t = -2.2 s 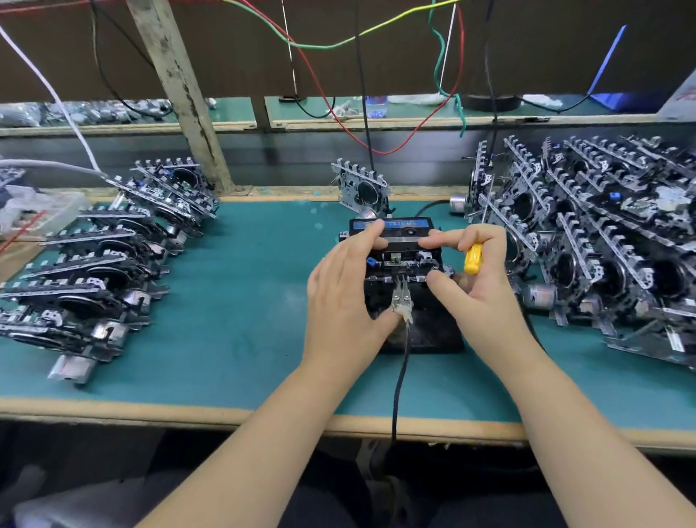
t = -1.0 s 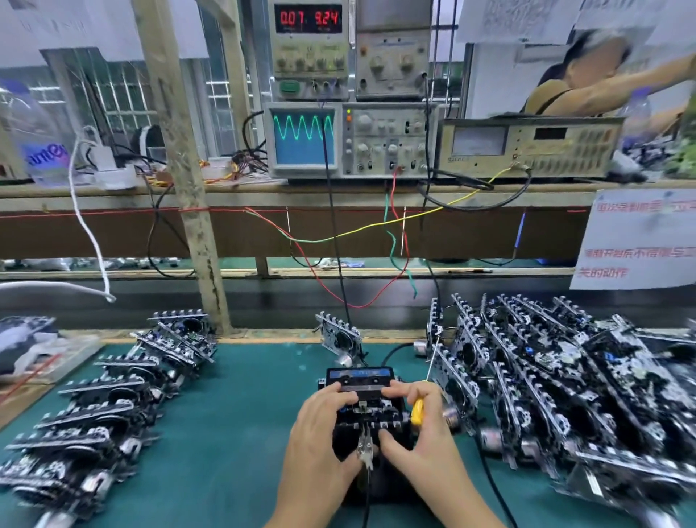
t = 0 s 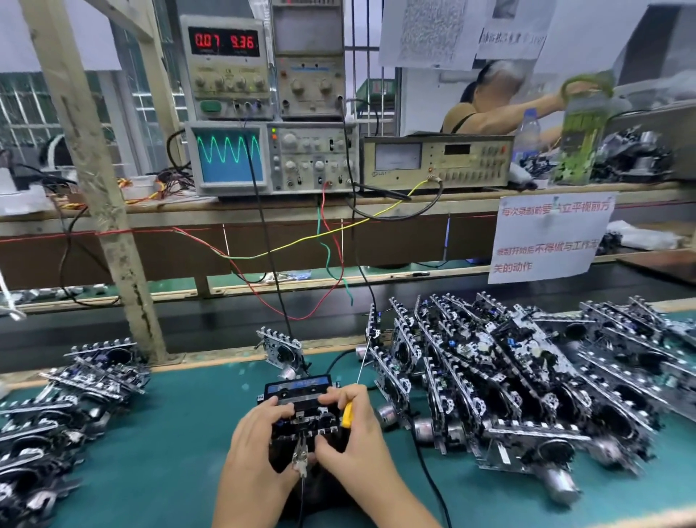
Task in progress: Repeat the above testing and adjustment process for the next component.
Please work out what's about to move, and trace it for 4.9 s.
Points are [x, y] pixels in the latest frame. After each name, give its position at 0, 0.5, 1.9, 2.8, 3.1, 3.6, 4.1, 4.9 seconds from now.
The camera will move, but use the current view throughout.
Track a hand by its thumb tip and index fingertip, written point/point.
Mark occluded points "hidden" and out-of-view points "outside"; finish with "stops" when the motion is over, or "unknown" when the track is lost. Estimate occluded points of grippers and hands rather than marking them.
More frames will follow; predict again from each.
yellow-handled screwdriver: [348, 412] [349, 411] [350, 414] [350, 413] [349, 420] [350, 419] [343, 370] [658, 311]
black cassette tape with blue label: [299, 393] [298, 394] [299, 394] [298, 394] [306, 392] [297, 365] [224, 452] [227, 445]
metal cassette deck mechanism: [304, 427] [303, 427] [305, 428] [302, 429] [307, 426] [295, 413] [292, 414] [563, 338]
metal test probe with black cable: [301, 455] [302, 456] [303, 457] [310, 511] stops
left hand: [313, 465]/[301, 415] [313, 472]/[299, 415] [315, 466]/[298, 418] [283, 462]/[292, 409] [310, 402]/[307, 371] [300, 377]/[293, 353] [231, 416]/[223, 407] [311, 438]/[332, 400]
right hand: [319, 438]/[330, 407] [318, 437]/[332, 408] [324, 436]/[335, 412] [324, 433]/[334, 412] [320, 445]/[328, 411] [324, 441]/[334, 415] [312, 397]/[326, 374] [578, 308]/[638, 303]

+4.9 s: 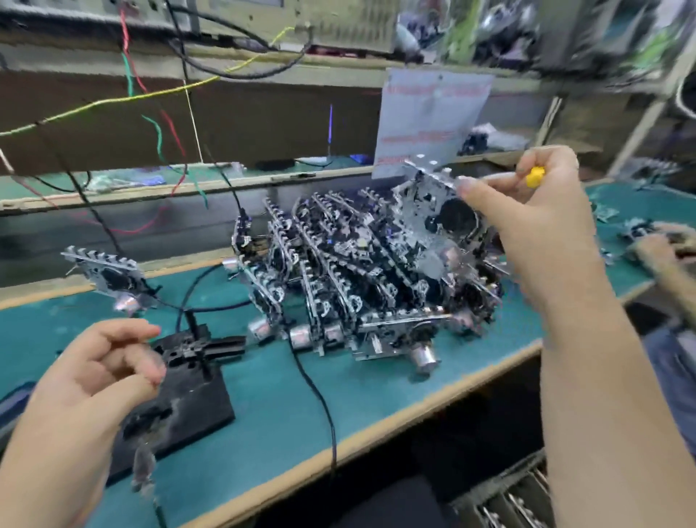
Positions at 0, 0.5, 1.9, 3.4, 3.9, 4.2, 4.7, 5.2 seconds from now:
yellow-handled screwdriver: [534, 176] [545, 239] [483, 250] outside [22, 303] [123, 314] [158, 300] [184, 293]
metal cassette deck mechanism: [440, 218] [468, 266] [525, 259] hidden hidden hidden hidden hidden
metal cassette deck mechanism: hidden hidden hidden hidden outside [16, 378] [53, 368] [74, 369]
left hand: [150, 377]/[161, 328] [442, 294]/[458, 259] [469, 262]/[487, 251] unknown
right hand: [458, 180]/[517, 169] [476, 238]/[528, 231] [451, 238]/[465, 247] unknown

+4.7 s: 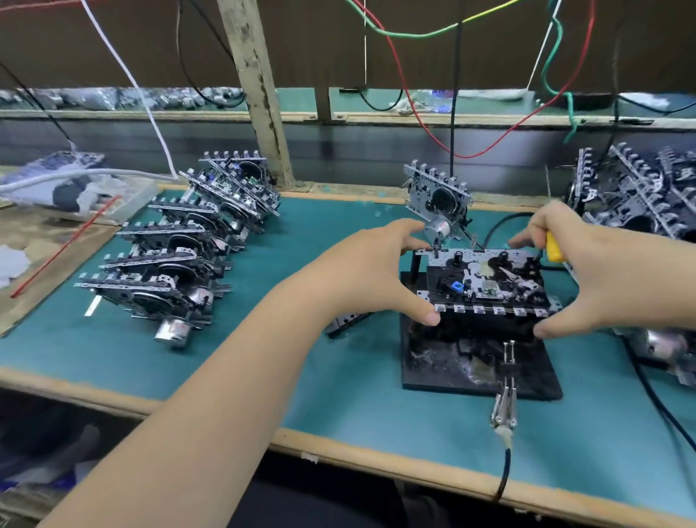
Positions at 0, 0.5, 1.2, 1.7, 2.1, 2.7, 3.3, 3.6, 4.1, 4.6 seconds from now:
yellow-handled screwdriver: [554, 244] [565, 244] [585, 240] [602, 270] [604, 277] [585, 308] [651, 178] [557, 200] [557, 201] [544, 205]
black cassette tape with blue label: [346, 322] [346, 322] [506, 262] [502, 261] [491, 260] [483, 254] stops
metal cassette deck mechanism: [482, 283] [480, 285] [502, 298] [496, 299] [495, 300] [488, 303] [491, 296] stops
metal test probe with black cable: [505, 410] [505, 410] [505, 410] [505, 410] [500, 343] stops
left hand: [433, 317]/[421, 219] [394, 330]/[374, 234] [489, 275]/[488, 267] [463, 309]/[492, 261] [509, 347]/[488, 275] [499, 318]/[479, 240] [490, 338]/[485, 271] [492, 340]/[488, 270] stops
right hand: [532, 345]/[518, 251] [539, 333]/[550, 257] [532, 308]/[562, 250] [551, 259]/[585, 274] [557, 262]/[588, 276] [527, 317]/[470, 276] [582, 195]/[588, 191] [524, 213]/[536, 212] [522, 213]/[539, 215] [501, 215]/[526, 174]

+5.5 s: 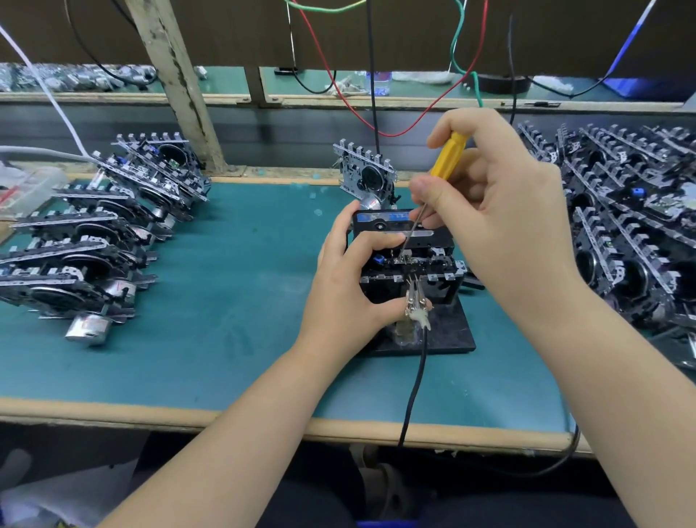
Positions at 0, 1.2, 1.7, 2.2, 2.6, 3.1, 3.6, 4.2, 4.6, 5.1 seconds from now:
yellow-handled screwdriver: [444, 164] hidden hidden [442, 160] [427, 157] [429, 163] [454, 161] [474, 253] stops

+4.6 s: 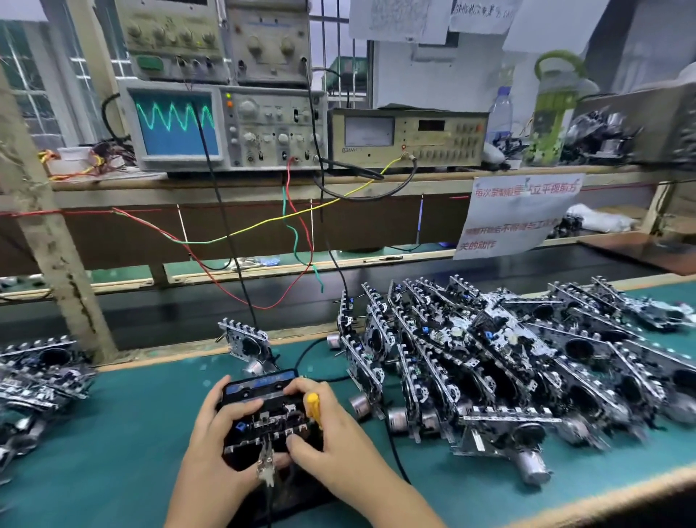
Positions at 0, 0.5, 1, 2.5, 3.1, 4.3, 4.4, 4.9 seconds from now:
yellow-handled screwdriver: [313, 407] [314, 406] [310, 406] [394, 284] [424, 334] [13, 510] outside [87, 435]
black cassette tape with blue label: [262, 391] [262, 392] [259, 395] [153, 479] stops
metal cassette deck mechanism: [269, 427] [267, 426] [263, 432] [349, 329] [378, 321] hidden hidden [359, 347]
metal test probe with black cable: [266, 463] [267, 462] [267, 523] stops
left hand: [291, 468]/[273, 412] [293, 465]/[271, 408] [260, 461]/[265, 406] [336, 313]/[333, 294] [399, 319]/[365, 302] outside outside [134, 506]/[34, 401]
right hand: [290, 437]/[287, 389] [284, 441]/[288, 390] [283, 434]/[288, 394] [340, 302]/[377, 292] [394, 337]/[408, 333] outside outside outside/[76, 435]

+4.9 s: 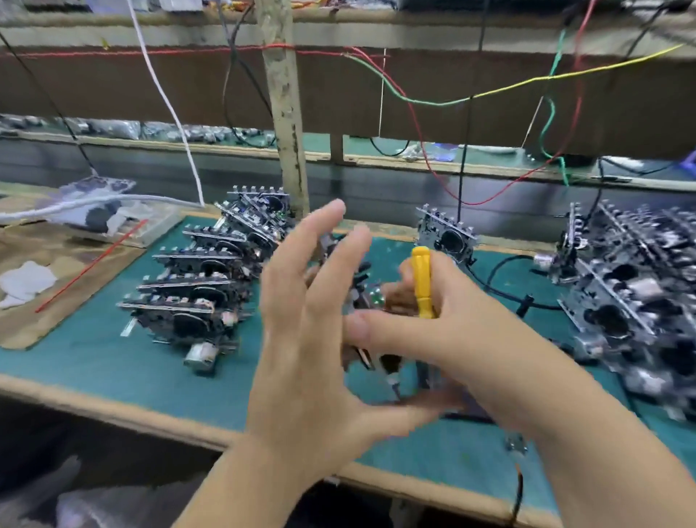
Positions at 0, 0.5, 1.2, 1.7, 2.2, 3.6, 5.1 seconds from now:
yellow-handled screwdriver: [423, 285] [509, 281] [549, 276] [567, 287] [564, 271] [569, 296] [651, 267]
black cassette tape with blue label: [377, 340] [377, 340] [377, 340] [377, 340] [377, 340] [504, 293] [497, 289]
metal cassette deck mechanism: [364, 310] [478, 318] [490, 315] [495, 321] [497, 315] [492, 329] [501, 332]
metal test probe with black cable: [515, 444] [515, 444] [515, 444] [515, 444] [515, 444] [515, 444] [504, 370]
left hand: [455, 376]/[374, 231] [449, 355]/[445, 256] [451, 349]/[442, 264] [445, 346]/[442, 260] [449, 347]/[445, 266] [465, 338]/[499, 305] [496, 366]/[498, 309]
right hand: [354, 345]/[382, 280] [492, 362]/[511, 303] [534, 362]/[530, 286] [538, 372]/[549, 304] [546, 359]/[556, 291] [513, 298]/[546, 301] [597, 279]/[618, 271]

